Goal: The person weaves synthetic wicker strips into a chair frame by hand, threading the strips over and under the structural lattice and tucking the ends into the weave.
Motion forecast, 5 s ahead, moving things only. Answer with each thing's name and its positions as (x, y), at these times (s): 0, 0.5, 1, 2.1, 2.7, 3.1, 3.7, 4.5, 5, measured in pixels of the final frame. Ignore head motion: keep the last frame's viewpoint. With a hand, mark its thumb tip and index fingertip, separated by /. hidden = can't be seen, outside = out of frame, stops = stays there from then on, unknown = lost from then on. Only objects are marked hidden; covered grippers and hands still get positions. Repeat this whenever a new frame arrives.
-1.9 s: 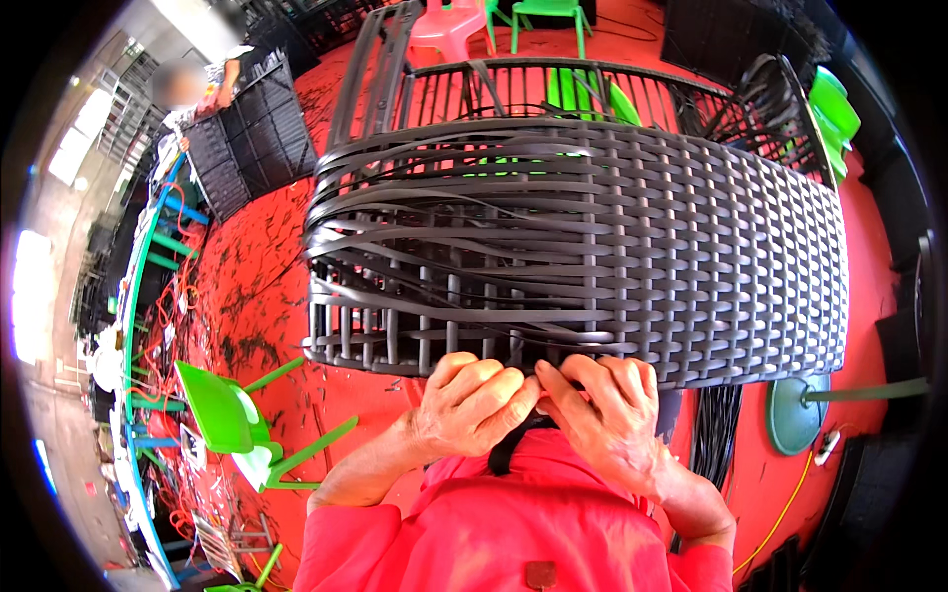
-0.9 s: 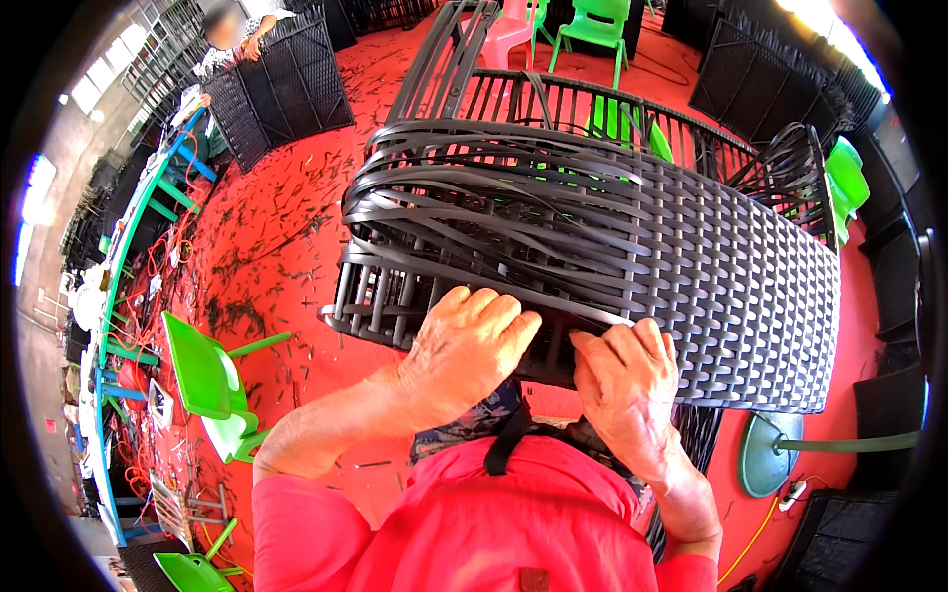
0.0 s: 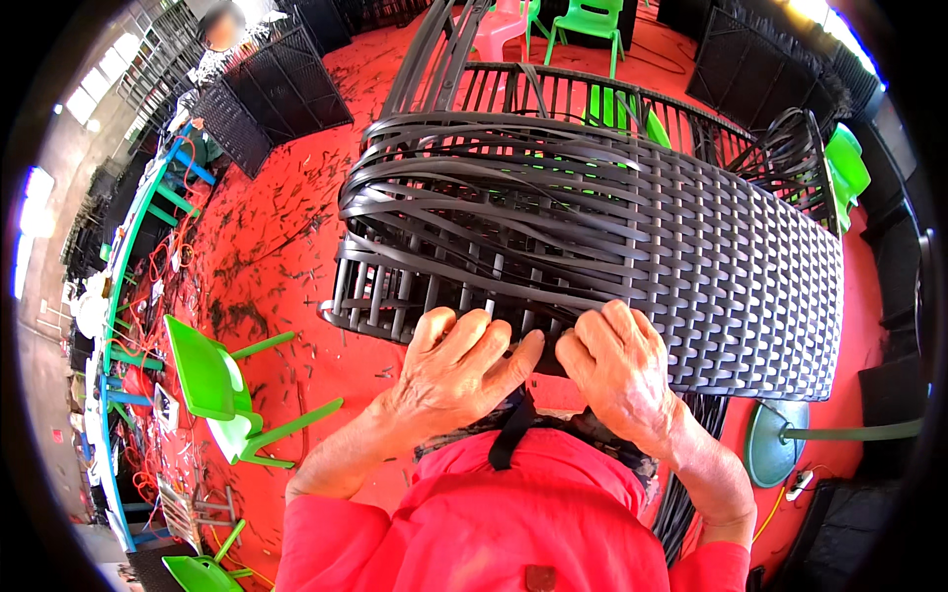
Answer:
black wicker strip: (545, 349) (503, 339) (418, 332) (399, 326) (501, 352) (535, 355) (459, 340) (459, 340) hidden
black wicker strip: hidden hidden hidden hidden hidden hidden (601, 338) (602, 332) (516, 344)
left hand: (503, 364)/(520, 337) (485, 368)/(504, 342) (331, 309)/(343, 317) (288, 302)/(271, 332) (485, 374)/(494, 338) (489, 376)/(507, 346) (571, 358)/(602, 329) (566, 356)/(582, 335) (458, 338)/(463, 335)
right hand: (573, 362)/(579, 353) (533, 376)/(527, 342) (526, 363)/(526, 342) (534, 364)/(523, 338) (545, 439)/(530, 423) (612, 388)/(624, 362) (610, 408)/(620, 396) (603, 365)/(614, 346) (576, 349)/(587, 340)

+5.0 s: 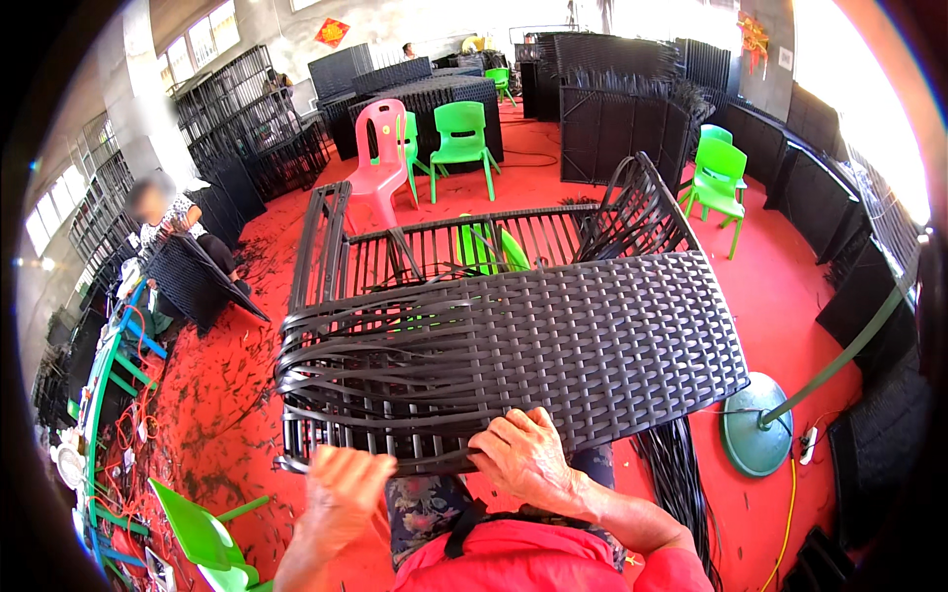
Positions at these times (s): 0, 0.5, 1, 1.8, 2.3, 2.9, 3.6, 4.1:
black wicker strip: (422, 462) (339, 481) (410, 418) (511, 424) (580, 459) (599, 521) (622, 509) (525, 512)
left hand: (380, 468)/(382, 465) (191, 490)/(191, 481) (498, 504)/(518, 488) (530, 515)/(557, 499) (509, 533)/(522, 496) (533, 507)/(565, 490) (551, 510)/(567, 497) (464, 475)/(465, 457)
right hand: (473, 453)/(475, 444) (472, 460)/(479, 447) (477, 420)/(441, 421) (519, 375)/(488, 376) (647, 370)/(626, 369) (716, 510)/(714, 508) (725, 421)/(720, 424) (591, 449)/(591, 441)

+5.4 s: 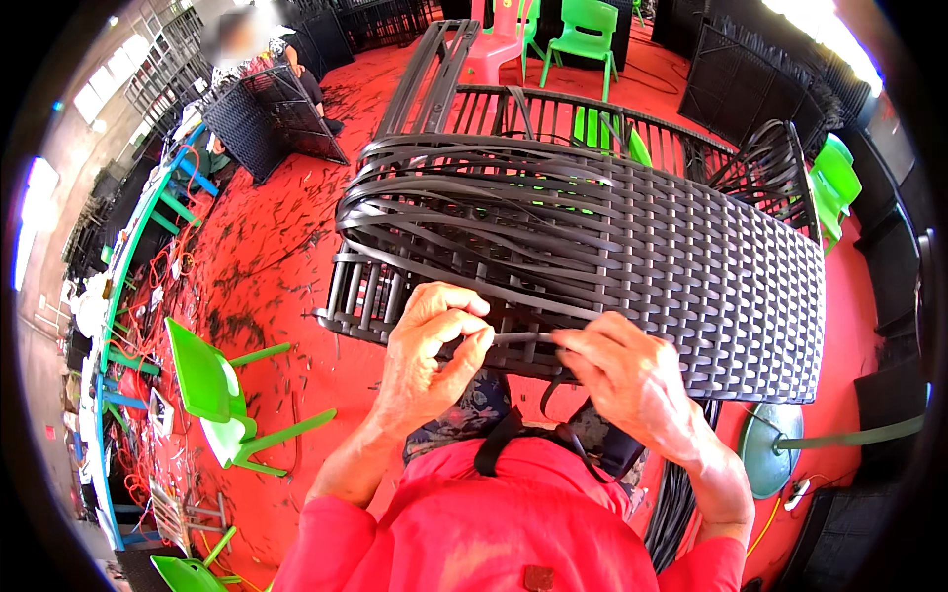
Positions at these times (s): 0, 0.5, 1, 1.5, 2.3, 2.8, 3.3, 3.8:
black wicker strip: (548, 400) (546, 410) (545, 403) (539, 412) (471, 315) (414, 309) (428, 304) (371, 300)
left hand: (485, 332)/(480, 328) (490, 344)/(483, 325) (496, 333)/(500, 318) (441, 333)/(436, 321) (451, 318)/(458, 299) (380, 305)/(378, 303) (397, 305)/(405, 282) (323, 295)/(334, 292)
right hand: (567, 353)/(562, 337) (538, 343)/(557, 346) (539, 335)/(554, 342) (471, 336)/(478, 327) (481, 315)/(490, 304) (449, 315)/(436, 285) (438, 309)/(468, 315) (425, 296)/(432, 280)

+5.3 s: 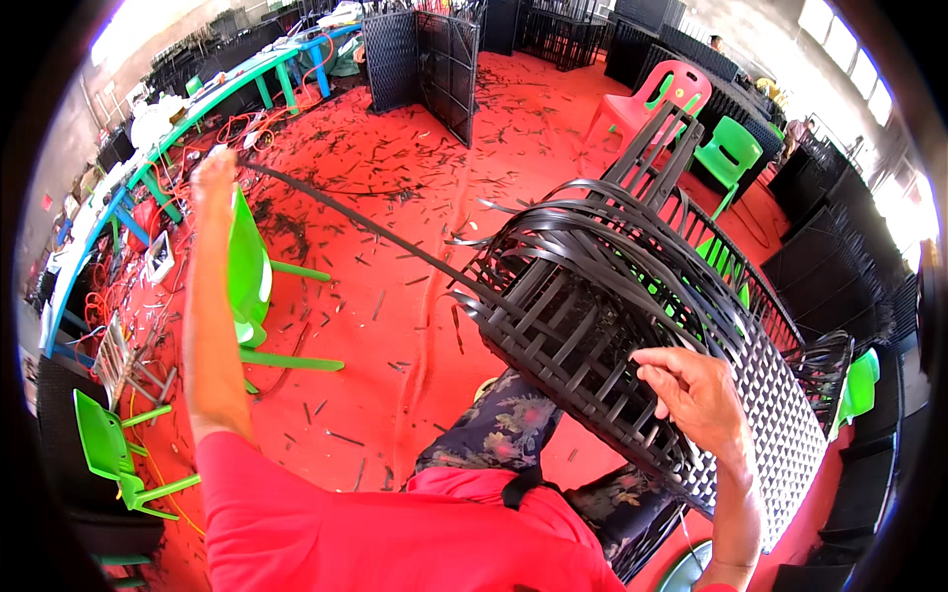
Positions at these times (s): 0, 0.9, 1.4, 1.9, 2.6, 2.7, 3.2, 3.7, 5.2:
black wicker strip: (437, 266) (517, 342) (625, 415) (660, 438) (619, 423) (617, 421) (602, 409) (579, 392) (583, 393)
left hand: (230, 151)/(229, 152) (418, 221)/(380, 238) (585, 424)/(609, 412) (626, 421)/(641, 413) (580, 392)/(608, 375) (583, 386)/(609, 374) (569, 390)/(589, 376) (539, 355)/(566, 342) (635, 452)/(665, 444)
right hand: (648, 367)/(642, 354) (642, 496)/(654, 486) (659, 468)/(671, 464) (655, 468)/(671, 452) (627, 465)/(658, 437) (630, 454)/(657, 431) (610, 459)/(634, 429) (618, 455)/(636, 428) (644, 495)/(672, 476)

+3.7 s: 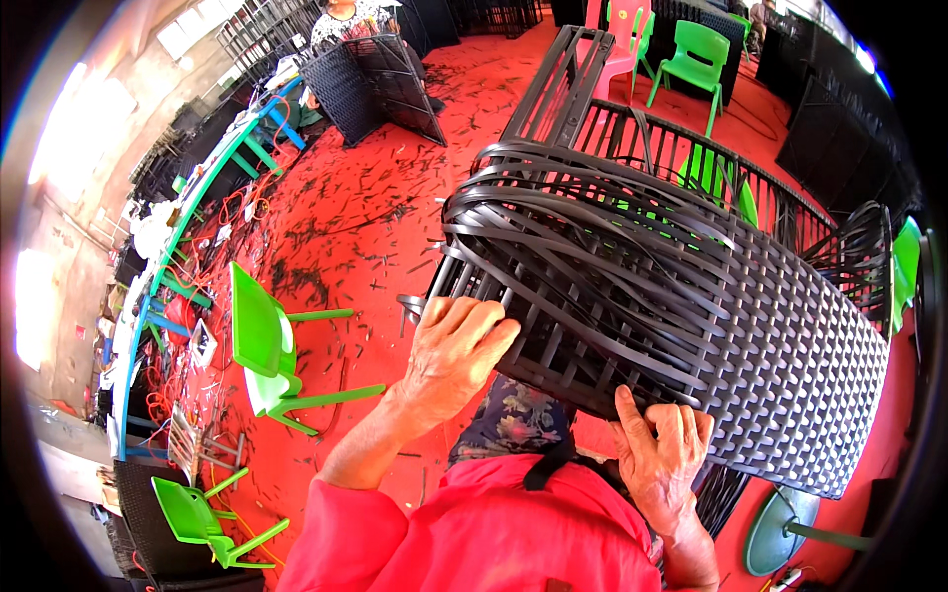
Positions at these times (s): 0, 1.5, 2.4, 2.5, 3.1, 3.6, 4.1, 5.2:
black wicker strip: hidden (664, 402) (537, 361) (510, 356) (630, 350) (696, 386) (719, 427) (612, 521)
left hand: (492, 337)/(510, 315) (632, 413)/(661, 399) (341, 254)/(346, 231) (299, 255)/(299, 234) (528, 293)/(538, 268) (634, 494)/(668, 494) (648, 505)/(686, 503) (642, 411)/(655, 388)
right hand: (614, 420)/(623, 387) (665, 456)/(690, 430) (645, 411)/(664, 391) (645, 411)/(659, 394) (685, 410)/(695, 386) (720, 411)/(691, 377) (784, 378)/(768, 366) (742, 447)/(750, 456)

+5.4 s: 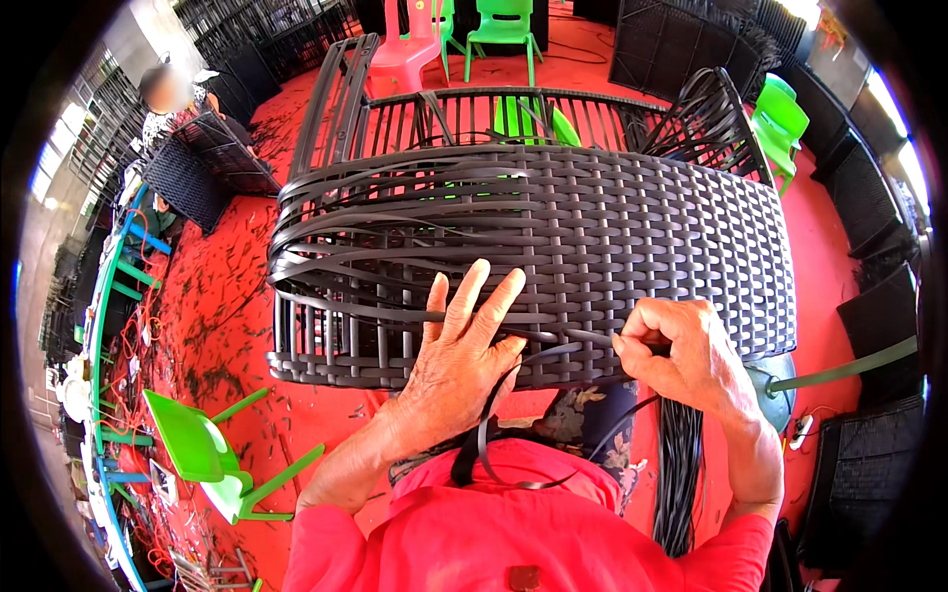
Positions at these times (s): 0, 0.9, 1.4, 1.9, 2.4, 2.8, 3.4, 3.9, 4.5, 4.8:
black wicker strip: (530, 484) (514, 485) (492, 456) (492, 449) (479, 422) (496, 427) (369, 351) (394, 332) (331, 332) (345, 320)
left hand: (507, 360)/(512, 343) (524, 350)/(520, 344) (446, 354)/(436, 350) (464, 345)/(457, 335) (401, 361)/(394, 354) (411, 339)/(409, 333) (334, 354)/(334, 354) (368, 333)/(366, 318) (313, 338)/(311, 326) (328, 324)/(329, 308)
right hand: (621, 340)/(643, 343) (583, 344)/(596, 344) (496, 355)/(488, 342) (503, 347)/(528, 344) (435, 365)/(431, 349) (447, 335)/(470, 338) (404, 355)/(397, 330) (400, 332)/(422, 330) (344, 337)/(368, 336) (350, 324)/(376, 321)

